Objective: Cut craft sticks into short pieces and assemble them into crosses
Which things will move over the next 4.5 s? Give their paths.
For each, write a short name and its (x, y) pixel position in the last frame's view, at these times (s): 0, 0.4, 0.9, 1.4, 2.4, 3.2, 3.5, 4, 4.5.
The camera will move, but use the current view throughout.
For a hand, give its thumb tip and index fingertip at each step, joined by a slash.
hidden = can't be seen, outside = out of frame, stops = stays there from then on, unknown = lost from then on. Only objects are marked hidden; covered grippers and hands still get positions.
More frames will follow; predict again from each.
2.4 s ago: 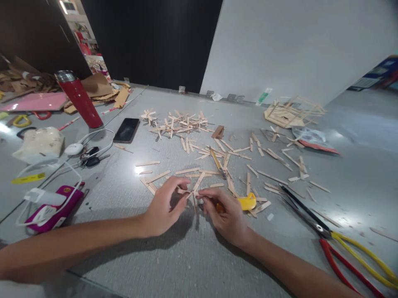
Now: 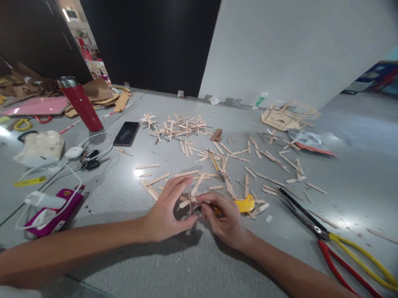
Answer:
left hand: (195, 214)/(196, 178) (189, 207)/(194, 180) (195, 211)/(187, 192) (187, 205)/(178, 200) (187, 202)/(193, 202) (190, 205)/(195, 196) (190, 206)/(196, 201) (177, 195)/(176, 181) (190, 205)/(194, 203)

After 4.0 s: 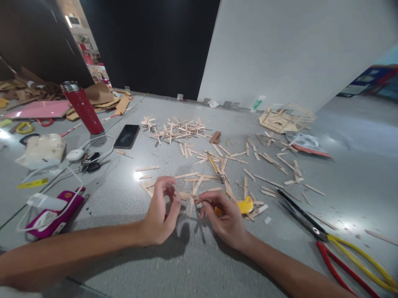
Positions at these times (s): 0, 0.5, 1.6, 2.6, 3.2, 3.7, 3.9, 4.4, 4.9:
small craft stick cross: (192, 199) (193, 203) (192, 202) (196, 197) (202, 188) stops
left hand: (177, 196)/(176, 183) (190, 206)/(194, 204) (188, 203)/(188, 196) (179, 192)/(183, 195) (172, 191)/(181, 175) (188, 190)/(182, 178) (193, 198)/(188, 179) (192, 190)/(194, 172) (190, 195)/(191, 171)
right hand: (204, 201)/(199, 201) (203, 204)/(197, 204) (202, 205)/(198, 203) (206, 198)/(201, 196) (211, 188)/(209, 188) stops

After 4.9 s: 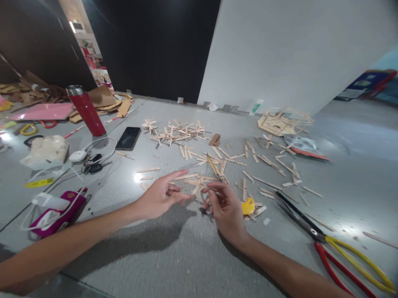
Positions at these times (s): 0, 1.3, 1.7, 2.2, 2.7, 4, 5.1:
small craft stick cross: (200, 187) (199, 188) (200, 188) (200, 188) (200, 190) (197, 190) (182, 182)
flat wooden craft stick piece: hidden hidden hidden hidden (178, 199) (170, 222) (170, 222)
left hand: (190, 195)/(190, 173) (196, 224)/(192, 206) (182, 180)/(192, 180) (176, 169)/(195, 183) (191, 192)/(194, 198) (180, 195)/(180, 184) (181, 182)/(182, 190)
right hand: (208, 188)/(208, 188) (207, 190)/(206, 188) (207, 190)/(206, 188) (206, 189)/(205, 188) (207, 190)/(206, 189) (207, 192)/(204, 192) (243, 171)/(208, 168)

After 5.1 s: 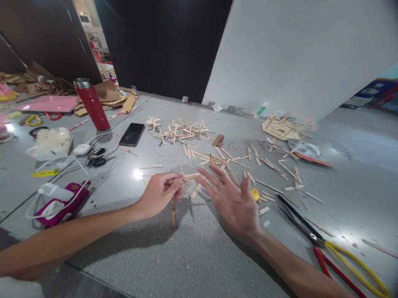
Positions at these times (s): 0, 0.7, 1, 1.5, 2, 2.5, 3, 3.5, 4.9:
small craft stick cross: (185, 180) (185, 182) (188, 185) (189, 187) (191, 192) stops
left hand: (185, 180)/(185, 188) (186, 183)/(185, 191) (187, 185)/(186, 192) (188, 187)/(185, 196) (187, 189)/(187, 197) (187, 197)/(190, 199) stops
right hand: (248, 172)/(213, 167) (197, 203)/(204, 195) (193, 216)/(201, 198) (189, 220)/(199, 195) (197, 203)/(207, 194) (207, 198)/(199, 184) (197, 199)/(198, 191) (203, 201)/(191, 186) (205, 203)/(196, 188)

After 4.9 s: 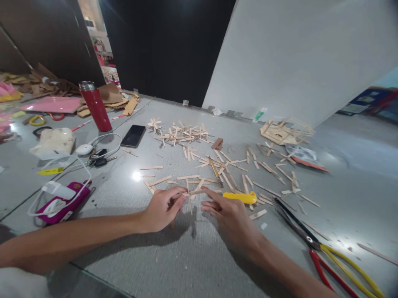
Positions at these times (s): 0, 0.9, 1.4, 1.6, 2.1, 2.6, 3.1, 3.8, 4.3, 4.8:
left hand: (186, 196)/(189, 198) (187, 195)/(189, 198) (186, 195)/(189, 198) (187, 195)/(189, 199) (186, 197)/(189, 199) (189, 199)/(190, 205) (189, 200)/(191, 204) (187, 198)/(189, 200) (175, 197)/(194, 190) (223, 270)/(230, 213)
right hand: (204, 204)/(196, 190) (220, 191)/(209, 183) (206, 197)/(202, 181) (226, 196)/(205, 175) (233, 207)/(205, 184) (204, 199)/(199, 195) (202, 201)/(197, 200) (242, 174)/(212, 172) (243, 172)/(215, 170) (235, 182)/(208, 168)

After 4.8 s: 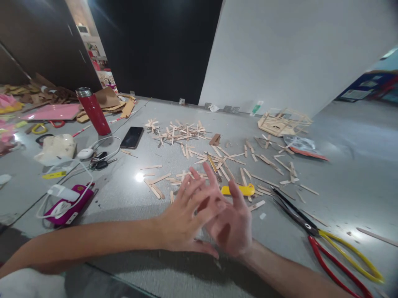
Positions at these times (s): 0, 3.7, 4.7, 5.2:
small craft stick cross: hidden (185, 175) (181, 166) (167, 139)
left hand: (222, 258)/(225, 204) (221, 250)/(242, 224) (176, 164)/(176, 169) (168, 143)/(165, 140)

